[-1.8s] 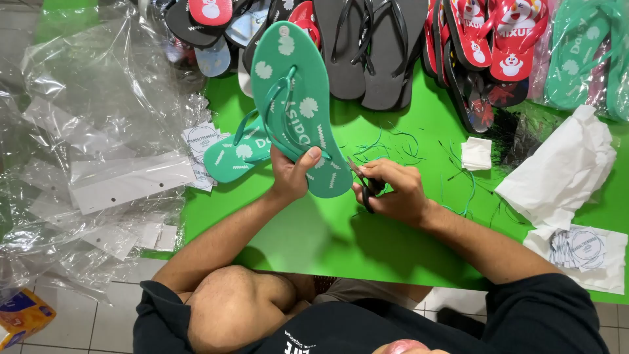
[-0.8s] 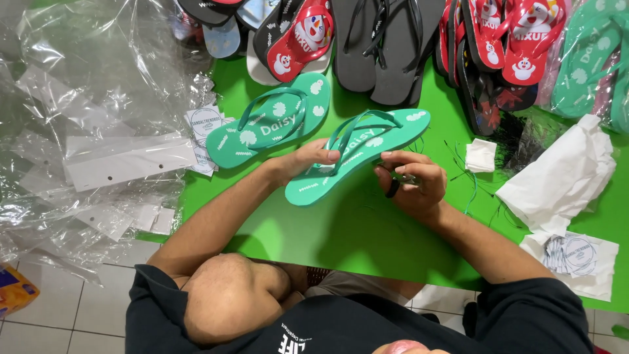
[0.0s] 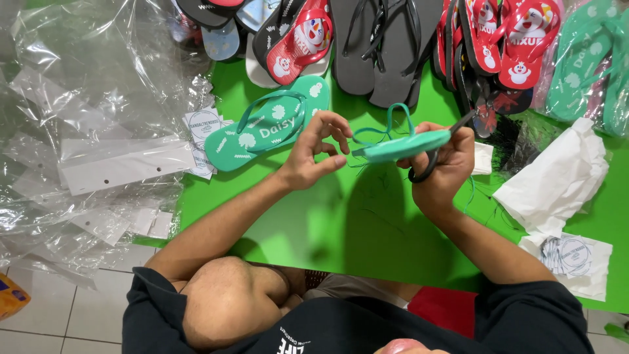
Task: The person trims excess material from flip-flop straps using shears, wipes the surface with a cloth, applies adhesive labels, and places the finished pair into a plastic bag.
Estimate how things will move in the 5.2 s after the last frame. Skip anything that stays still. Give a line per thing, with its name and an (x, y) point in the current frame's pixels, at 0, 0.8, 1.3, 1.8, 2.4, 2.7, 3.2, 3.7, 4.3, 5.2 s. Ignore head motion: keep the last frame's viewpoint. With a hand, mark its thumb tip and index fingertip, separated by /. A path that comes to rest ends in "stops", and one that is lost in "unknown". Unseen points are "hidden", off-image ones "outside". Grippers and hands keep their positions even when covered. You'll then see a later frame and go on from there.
green Daisy flip-flop: (401, 147) (399, 104) (394, 124) (351, 92) (369, 194) (371, 218) (365, 240) (349, 237) (326, 209) (363, 198)
green Daisy flip-flop: (267, 125) (267, 125) (267, 125) (267, 125) (267, 125) (267, 125) (267, 125) (267, 125) (279, 122) (321, 155)
black-handled scissors: (438, 149) (427, 144) (419, 159) (418, 165) (437, 189) (436, 193) (434, 200) (442, 201) stops
left hand: (347, 160)/(346, 126) (347, 146)/(352, 133) (361, 175)/(348, 139) (341, 145)/(317, 118) (356, 162)/(347, 156) (357, 178)/(362, 176) (341, 194)/(351, 202) (322, 206)/(325, 210) (288, 150)/(273, 110) (303, 159)/(299, 133)
right hand: (409, 146)/(438, 138) (402, 137)/(422, 131) (393, 156)/(416, 145) (402, 160)/(417, 147) (424, 197)/(444, 195) (428, 209)/(439, 192) (431, 219)/(437, 203) (377, 213)/(380, 199) (347, 190)/(340, 186) (380, 174)/(375, 178)

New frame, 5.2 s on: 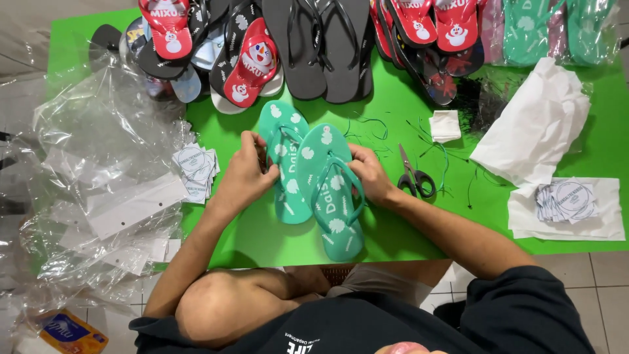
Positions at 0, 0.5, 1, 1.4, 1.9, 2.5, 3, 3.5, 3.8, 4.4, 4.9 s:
green Daisy flip-flop: (332, 191) (354, 171) (311, 171) (304, 169) (302, 169) (294, 181) stops
green Daisy flip-flop: (288, 161) (320, 182) (341, 191) (328, 189) (332, 183) (342, 176) (336, 177) stops
small folded white cloth: (445, 126) (445, 126) (445, 126) (445, 126) (445, 126) (445, 126) (445, 126) (445, 120) (438, 123) (446, 125) (424, 111)
left hand: (273, 169)/(262, 147) (312, 196)/(308, 172) (277, 189)/(278, 182) (293, 207)/(293, 181) (277, 173)/(270, 150) (272, 183)/(271, 162) (293, 200)/(296, 183) (293, 338)/(355, 346) (293, 331)/(341, 329) (279, 302)/(315, 304) (259, 137)/(256, 157)
right hand: (342, 166)/(339, 170) (364, 138)/(367, 142) (335, 160)/(328, 145) (324, 171)/(318, 157) (347, 162)/(326, 148) (354, 154)/(334, 145) (375, 126)/(369, 113) (425, 114)/(438, 108) (420, 129)/(434, 113) (436, 125)/(437, 115) (414, 102)/(415, 98)

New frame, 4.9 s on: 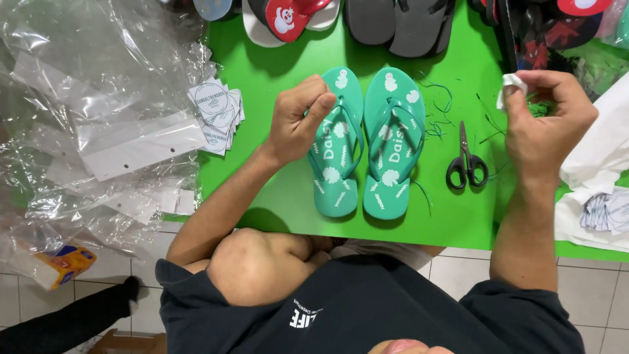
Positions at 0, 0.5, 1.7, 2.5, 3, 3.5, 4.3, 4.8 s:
green Daisy flip-flop: (336, 143) (336, 143) (332, 144) (331, 147) (328, 148) (327, 146) (327, 148) (325, 151)
small folded white cloth: (512, 88) (351, 92) (343, 97) (352, 102) (358, 114) (328, 89) (324, 84) (327, 76)
left hand: (330, 96)/(315, 118) (272, 60)/(316, 65) (328, 108)/(307, 55) (329, 110)/(316, 60) (329, 108)/(335, 72) (339, 119)/(334, 72) (340, 143)/(314, 48) (343, 148)/(306, 46)
right hand: (515, 77)/(519, 73) (351, 92)/(346, 83) (346, 103)/(350, 99) (355, 104)/(357, 103) (361, 114)/(361, 112) (332, 90)/(332, 83) (331, 77)/(328, 78) (332, 74)/(329, 67)

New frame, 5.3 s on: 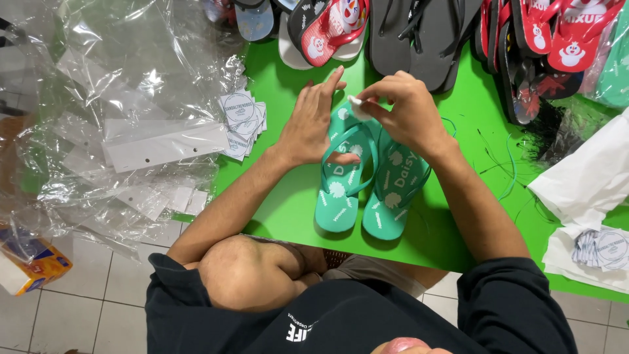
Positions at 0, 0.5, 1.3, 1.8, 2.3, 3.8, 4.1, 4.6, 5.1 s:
green Daisy flip-flop: (344, 164) (344, 163) (343, 163) (345, 166) (346, 164) (346, 152) stops
small folded white cloth: (359, 107) (365, 114) (352, 147) (331, 155) (335, 151) (332, 188) (338, 215) (335, 223) (339, 180)
left hand: (363, 162)/(339, 70) (360, 162)/(345, 74) (350, 125)/(360, 109) (342, 115)/(354, 107) (342, 115)/(351, 106) (333, 105)/(344, 91) (332, 105)/(344, 92) (332, 105)/(344, 92) (332, 108)/(353, 101)
right hand: (359, 106)/(358, 100) (370, 111)/(369, 107) (360, 143)/(352, 141) (341, 153)/(345, 159) (346, 151)/(352, 156) (342, 189)/(348, 190) (350, 212)/(359, 216) (342, 220)/(350, 222) (351, 178)/(355, 184)

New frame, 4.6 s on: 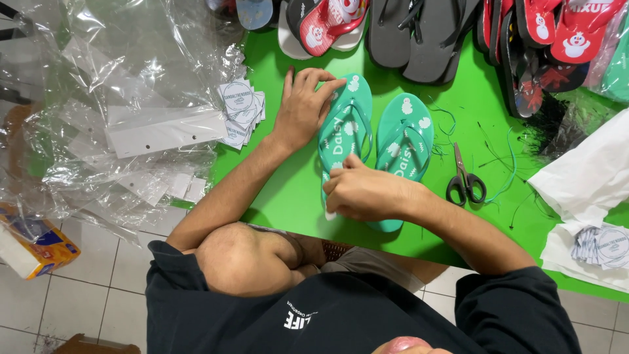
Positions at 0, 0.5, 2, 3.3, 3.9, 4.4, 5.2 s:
green Daisy flip-flop: (344, 142) (344, 142) (343, 145) (345, 147) (356, 162) stops
small folded white cloth: (330, 212) (336, 170) (361, 97) (380, 151) (349, 91) (344, 106) (342, 123)
left hand: (331, 95)/(343, 82) (331, 97)/(352, 91) (331, 95)/(349, 79) (334, 99)/(346, 81) (357, 134)/(345, 71) (346, 141)/(349, 72) (360, 162)/(343, 71)
right hand: (337, 209)/(345, 211) (348, 168)/(352, 174) (377, 100)/(366, 100) (377, 149)/(375, 153) (356, 94)/(354, 91) (352, 107)/(349, 107) (348, 124)/(345, 126)

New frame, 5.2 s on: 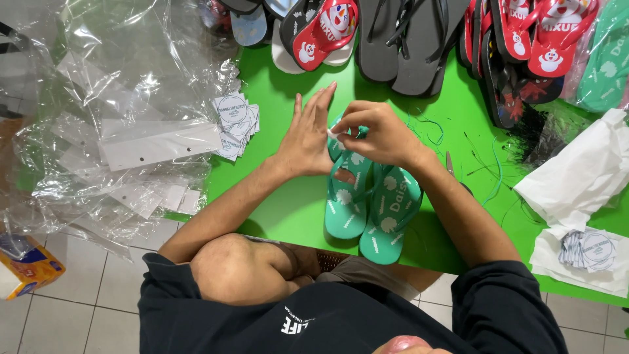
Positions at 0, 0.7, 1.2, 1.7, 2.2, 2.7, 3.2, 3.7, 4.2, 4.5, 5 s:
green Daisy flip-flop: (348, 174) (350, 172) (344, 162) (332, 144) stops
green Daisy flip-flop: (393, 199) (393, 199) (393, 199) (393, 199) (407, 197) (397, 186) (392, 175) (393, 167) stops
small folded white cloth: (334, 134) (368, 93) (382, 98) (417, 142) (416, 146) (392, 150) (376, 150) (382, 132) (390, 133) (415, 129) (427, 122)
left hand: (352, 172)/(334, 84) (355, 190)/(343, 88) (348, 177)/(338, 82) (330, 128)/(352, 136) (372, 266)/(391, 252) (375, 258)/(390, 249) (374, 250)/(395, 242) (373, 246)/(395, 240) stops
right hand: (340, 135)/(337, 136) (376, 98)/(371, 92) (391, 98)/(385, 92) (423, 138)/(424, 135) (419, 143)/(416, 135) (391, 145)/(385, 144) (380, 150)/(378, 152) (385, 134)/(384, 131) (396, 136)/(394, 132) (422, 126)/(422, 122) (429, 120)/(428, 116)

